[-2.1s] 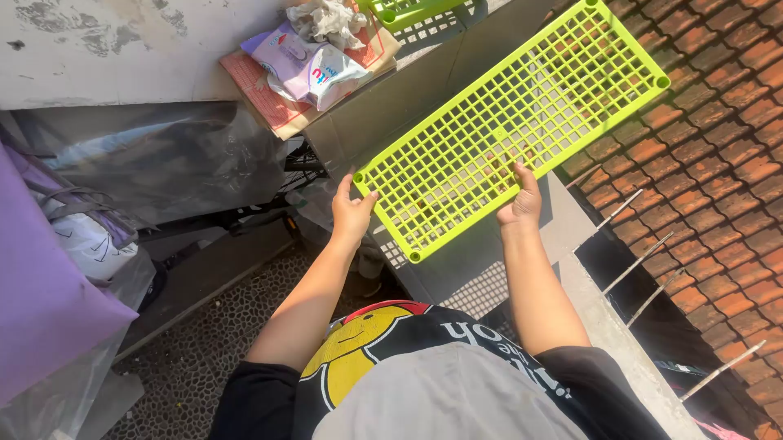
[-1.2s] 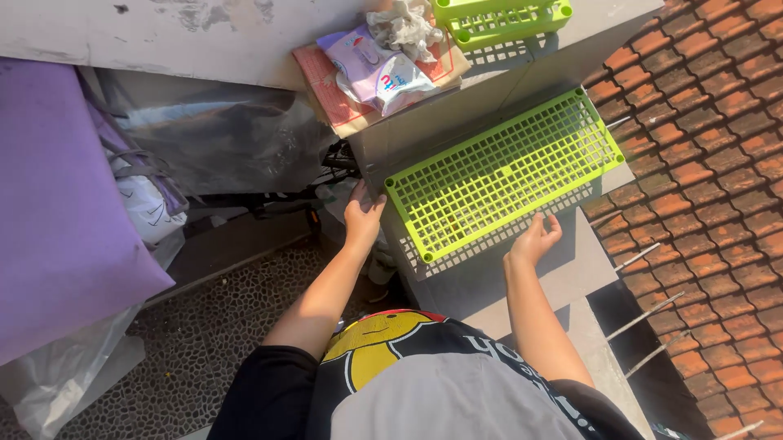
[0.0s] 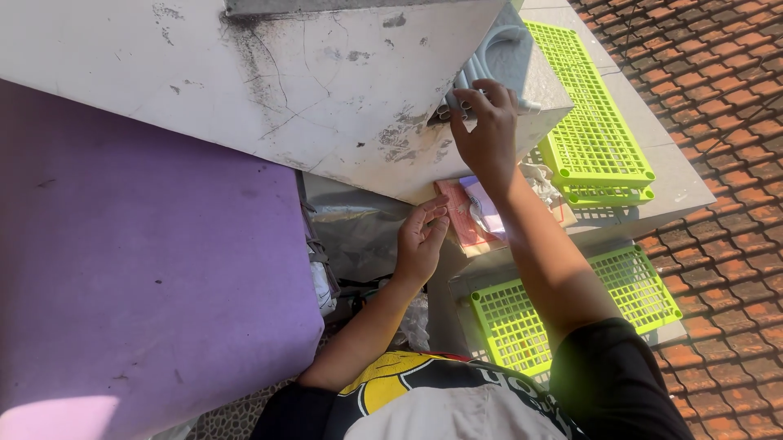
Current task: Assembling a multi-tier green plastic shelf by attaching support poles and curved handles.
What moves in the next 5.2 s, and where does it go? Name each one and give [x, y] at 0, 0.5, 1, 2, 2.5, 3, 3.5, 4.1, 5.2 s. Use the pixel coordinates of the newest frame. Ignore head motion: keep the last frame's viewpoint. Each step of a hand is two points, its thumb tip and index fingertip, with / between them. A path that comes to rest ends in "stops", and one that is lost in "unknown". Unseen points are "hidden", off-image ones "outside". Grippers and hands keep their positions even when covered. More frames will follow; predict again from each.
gray support pole: hidden [479, 82] [568, 61] [553, 311] [622, 385] [621, 415] [580, 384] [548, 372] [526, 368]
gray support pole: hidden [487, 70] [578, 57] [533, 309] [497, 305] [557, 334] [498, 323] stops
left hand: [447, 221]/[446, 201] [455, 224]/[457, 207] [463, 226]/[466, 208] [565, 310]/[577, 294] [511, 287]/[513, 266] [571, 350]/[572, 345] [510, 336]/[501, 332] [516, 352]/[495, 330] [509, 349]/[491, 329]
right hand: [457, 112]/[458, 92] [482, 99]/[488, 88] [595, 115]/[614, 105] [555, 362]/[555, 340] [641, 392]/[640, 376] [639, 406]/[618, 392] [593, 365]/[586, 392] [545, 355]/[544, 377] [519, 357]/[522, 372]

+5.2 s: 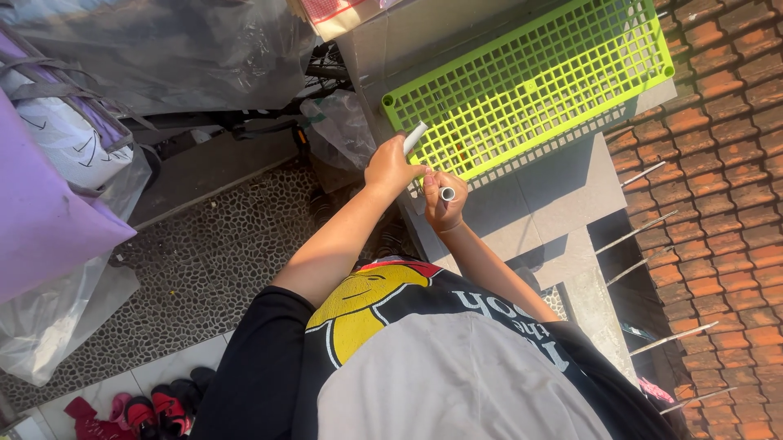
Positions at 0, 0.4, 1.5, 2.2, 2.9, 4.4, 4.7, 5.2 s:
gray support pole: [437, 188] [437, 188] [442, 185] [479, 185] [455, 182] [442, 186] [436, 192] [436, 192]
gray support pole: [410, 142] [409, 141] [411, 140] [412, 142] [409, 142] [409, 144] [390, 134] [381, 142]
left hand: [427, 172]/[406, 153] [426, 169]/[405, 150] [427, 168]/[406, 152] [432, 171]/[409, 152] [431, 171]/[408, 150] [429, 170]/[404, 156] [401, 141]/[400, 142] [371, 130]/[398, 111]
right hand: [427, 178]/[434, 194] [421, 174]/[428, 192] [420, 174]/[432, 192] [479, 192]/[480, 155] [442, 167]/[450, 186] [429, 176]/[440, 195] [461, 184]/[449, 153] [417, 193]/[404, 138]

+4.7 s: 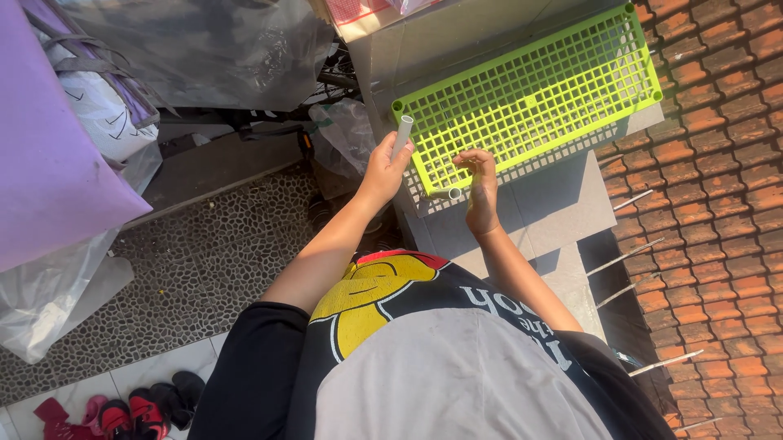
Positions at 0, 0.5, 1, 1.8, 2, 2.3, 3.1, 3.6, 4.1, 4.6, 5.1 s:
green plastic grid shelf: [530, 101] [530, 101] [530, 101] [530, 101] [530, 101] [530, 101] [530, 101] [530, 101] [530, 101] [529, 103] [536, 120]
gray support pole: [445, 193] [445, 193] [445, 193] [445, 193] [445, 193] [445, 193] [445, 193] [445, 193] [445, 193] [445, 193] [432, 181]
gray support pole: [400, 141] [400, 139] [414, 118] [428, 99] [414, 102] [413, 108] [402, 117] [404, 112] [406, 102] [402, 92] [406, 73]
left hand: [411, 147]/[409, 149] [387, 129]/[412, 115] [375, 117]/[372, 95] [379, 128]/[377, 120] [392, 134]/[382, 115] [408, 139]/[384, 105] [400, 141]/[388, 113] [402, 142]/[388, 117] [403, 137]/[384, 115] [420, 151]/[420, 156] [423, 151]/[427, 149]
right hand: [467, 187]/[456, 159] [425, 192]/[417, 140] [430, 137]/[432, 114] [418, 58]/[424, 94] [393, 67]/[402, 96] [385, 75]/[397, 101] [374, 82]/[382, 103] [381, 81]/[385, 102] [391, 108]/[404, 88] [516, 155]/[546, 151] [548, 153]/[545, 146]

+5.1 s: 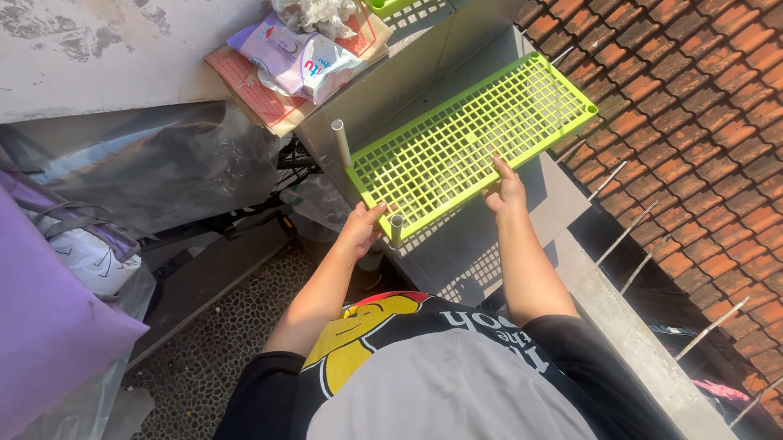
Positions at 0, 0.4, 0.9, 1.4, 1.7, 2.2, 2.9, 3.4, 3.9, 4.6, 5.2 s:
green plastic grid shelf: [471, 138] [531, 188] [553, 224] [530, 208] [521, 213] [500, 169] [475, 142] [481, 130] stops
gray support pole: [396, 231] [416, 206] [466, 93] [491, 48] [493, 44] [497, 38] [501, 29] [441, 23] stops
gray support pole: [343, 144] [417, 102] [540, 73] hidden hidden hidden [582, 71] [516, 81] stops
gray support pole: hidden hidden hidden hidden hidden hidden hidden hidden hidden outside [231, 15]
gray support pole: hidden hidden hidden hidden hidden hidden hidden hidden hidden outside [212, 51]
left hand: [384, 203]/[388, 199] [400, 182]/[408, 186] [491, 239]/[501, 230] [493, 201]/[513, 188] [490, 191]/[511, 179] [426, 194]/[425, 187] [388, 208]/[357, 180] [355, 200]/[328, 174] [272, 205]/[256, 181] [265, 207]/[250, 185] [259, 188]/[254, 161]
right hand: [496, 160]/[492, 154] [560, 220]/[548, 205] [562, 278]/[548, 242] [512, 337]/[505, 320] [594, 359]/[570, 321] [483, 259]/[483, 247] [450, 218]/[448, 211] [402, 159]/[419, 128] [78, 34]/outside [92, 7]/outside [294, 89]/[303, 70]

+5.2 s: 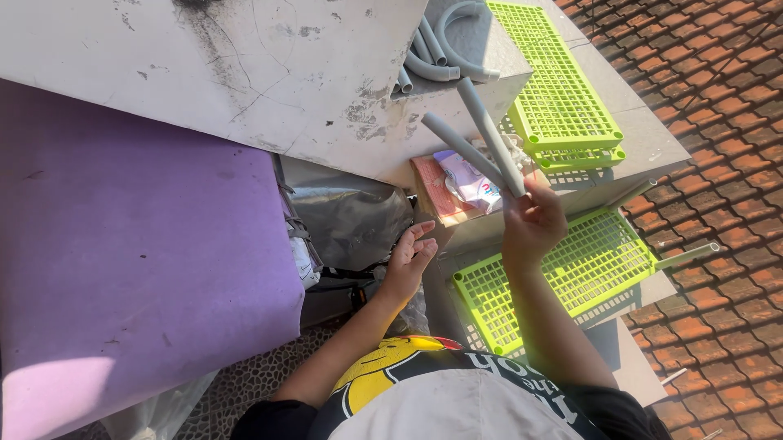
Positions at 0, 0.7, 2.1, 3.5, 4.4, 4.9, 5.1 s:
gray support pole: [489, 134] [482, 282] [566, 344] [539, 339] stops
gray support pole: [465, 149] [461, 284] [490, 309] [504, 298] [505, 256] [486, 255] [486, 256]
left hand: [434, 247]/[432, 225] [486, 267]/[500, 260] [511, 318]/[521, 294] [513, 278]/[526, 284] [471, 284]/[462, 273] [484, 287]/[472, 264] [484, 287]/[472, 265]
right hand: [507, 193]/[525, 185] [492, 331]/[497, 307] [567, 325]/[556, 346] [496, 335]/[514, 317] [508, 236]/[504, 257] [479, 238]/[480, 257] [480, 238]/[480, 257]

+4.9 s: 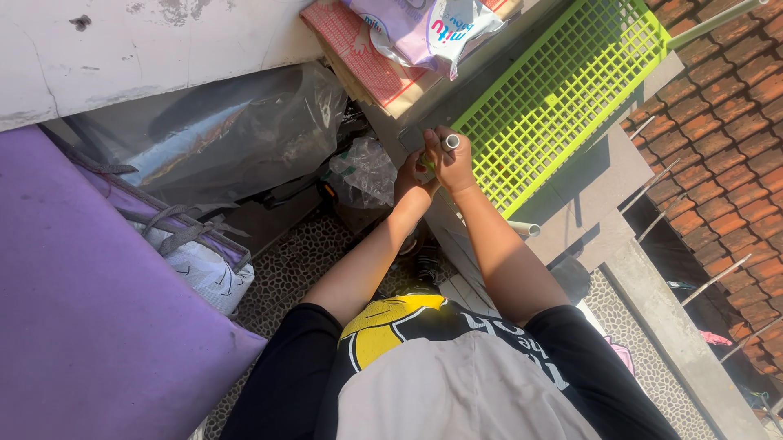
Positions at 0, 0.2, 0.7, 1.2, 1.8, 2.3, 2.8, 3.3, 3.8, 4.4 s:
gray support pole: [440, 150] [440, 151] [440, 151] [447, 159] [462, 175] [462, 175] [462, 175] hidden hidden hidden
left hand: [447, 176]/[426, 150] [446, 177]/[427, 152] [441, 172]/[430, 150] [440, 177]/[427, 153] [423, 179]/[404, 153] [432, 158]/[419, 130] [431, 157]/[422, 135] [466, 147]/[460, 125] [517, 134]/[518, 108] [551, 193]/[575, 150]
right hand: [426, 130]/[433, 154] [428, 128]/[433, 153] [432, 128]/[436, 151] [423, 192]/[461, 159] [469, 172]/[482, 139] outside outside outside [670, 71]/[670, 48] [583, 268]/[571, 240]

